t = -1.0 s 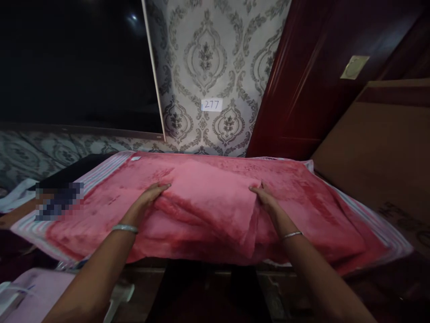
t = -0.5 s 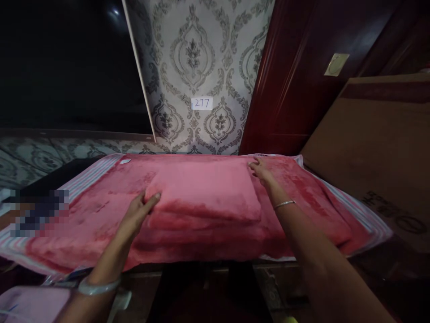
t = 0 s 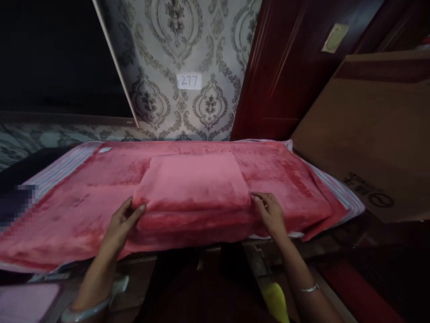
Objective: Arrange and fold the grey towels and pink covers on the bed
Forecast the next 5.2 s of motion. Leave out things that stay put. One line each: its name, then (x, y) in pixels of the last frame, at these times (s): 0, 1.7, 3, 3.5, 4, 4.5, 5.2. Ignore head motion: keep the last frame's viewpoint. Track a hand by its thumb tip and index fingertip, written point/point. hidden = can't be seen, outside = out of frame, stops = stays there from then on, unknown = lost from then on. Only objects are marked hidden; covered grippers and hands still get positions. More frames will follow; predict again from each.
right hand: (254, 197)/(250, 195) (238, 178)/(238, 175) (242, 180)/(241, 175) (238, 168)/(237, 160) (207, 167)/(208, 160) (207, 169)/(208, 162) (219, 164)/(220, 159)

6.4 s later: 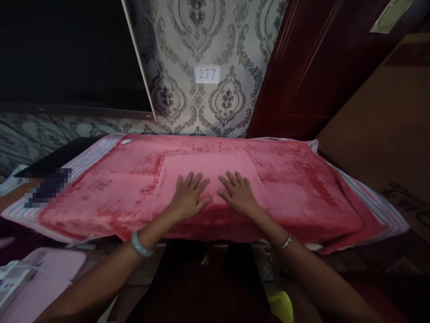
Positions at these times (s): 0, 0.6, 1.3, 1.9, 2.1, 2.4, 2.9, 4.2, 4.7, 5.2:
left hand: (208, 198)/(208, 180) (208, 204)/(209, 186) (222, 189)/(229, 183) (219, 168)/(219, 158) (218, 168)/(219, 158) (218, 166)/(218, 156) (245, 184)/(251, 176) (239, 180)/(243, 169) (191, 179)/(200, 174) (187, 171)/(190, 160)
right hand: (219, 191)/(219, 177) (218, 196)/(218, 181) (209, 223)/(201, 204) (207, 224)/(201, 204) (206, 224)/(201, 203) (206, 220)/(202, 202) (232, 209)/(229, 192) (236, 209)/(232, 193) (170, 220)/(159, 206) (171, 226)/(161, 210)

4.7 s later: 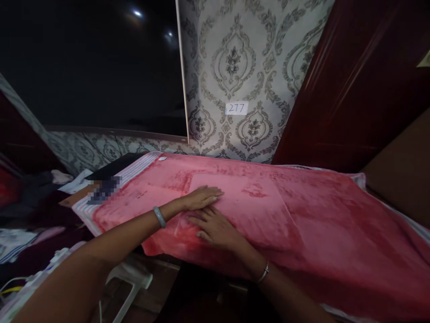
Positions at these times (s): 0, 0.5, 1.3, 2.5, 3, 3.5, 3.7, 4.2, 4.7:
left hand: (217, 199)/(225, 195) (212, 189)/(215, 179) (213, 193)/(215, 182) (228, 249)/(238, 229) (225, 247)/(235, 233) (225, 246)/(234, 231) (224, 246)/(234, 231) (259, 257)/(269, 236) (259, 259)/(265, 240)
right hand: (194, 236)/(186, 219) (194, 242)/(187, 225) (197, 241)/(190, 226) (232, 222)/(225, 211) (219, 189)/(218, 178) (219, 187)/(218, 177) (221, 186)/(220, 176) (246, 198)/(242, 188) (246, 186)/(245, 176)

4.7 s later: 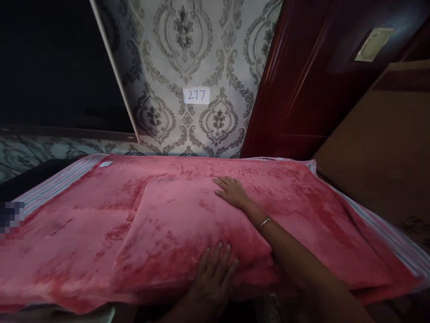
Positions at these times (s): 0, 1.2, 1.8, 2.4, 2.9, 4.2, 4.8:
left hand: (231, 286)/(237, 262) (257, 280)/(264, 252) (265, 291)/(269, 258) (206, 227)/(214, 216) (206, 197)/(206, 185) (172, 220)/(179, 202) (171, 197)/(173, 187)
right hand: (214, 192)/(213, 180) (222, 190)/(221, 180) (225, 190)/(224, 180) (183, 279)/(171, 252) (185, 278)/(173, 251) outside/(124, 288) outside/(124, 284)

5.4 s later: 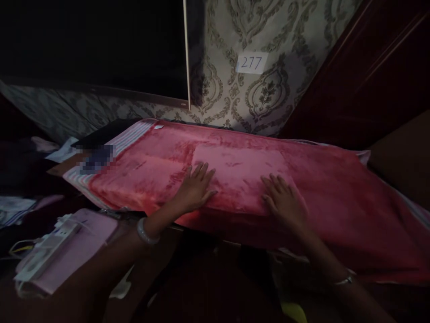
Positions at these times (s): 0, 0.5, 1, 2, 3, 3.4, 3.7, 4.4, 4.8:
folded pink plush cover: (241, 178) (241, 178) (241, 178) (241, 178) (275, 171) (239, 178) (235, 182) stops
left hand: (215, 191)/(214, 171) (211, 195)/(210, 178) (231, 216)/(242, 197) (195, 204)/(209, 187) (193, 98)/(187, 91) (206, 124)/(201, 126) (224, 140)/(222, 134) (236, 157)/(235, 151) (226, 151)/(224, 144)
right hand: (264, 194)/(261, 179) (268, 199)/(269, 182) (245, 208)/(242, 189) (282, 216)/(281, 194) (395, 136)/(388, 123) unknown

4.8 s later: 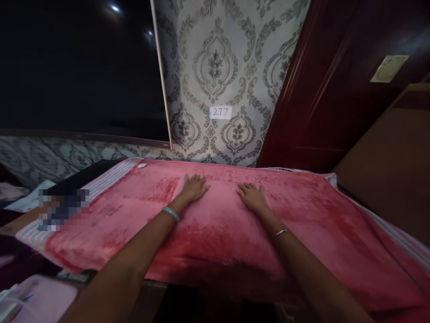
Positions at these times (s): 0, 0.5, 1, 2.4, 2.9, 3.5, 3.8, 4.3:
left hand: (209, 187)/(207, 180) (199, 188)/(198, 183) (207, 200)/(207, 189) (208, 254)/(213, 232) (203, 250)/(202, 229) (197, 244)/(201, 225) (194, 242)/(200, 223) (251, 214)/(259, 207)
right hand: (238, 190)/(237, 185) (246, 194)/(244, 189) (243, 192)/(241, 185) (203, 195)/(200, 185) (183, 196)/(182, 187) (183, 189)/(183, 180) (209, 222)/(205, 207) (228, 250)/(221, 227)

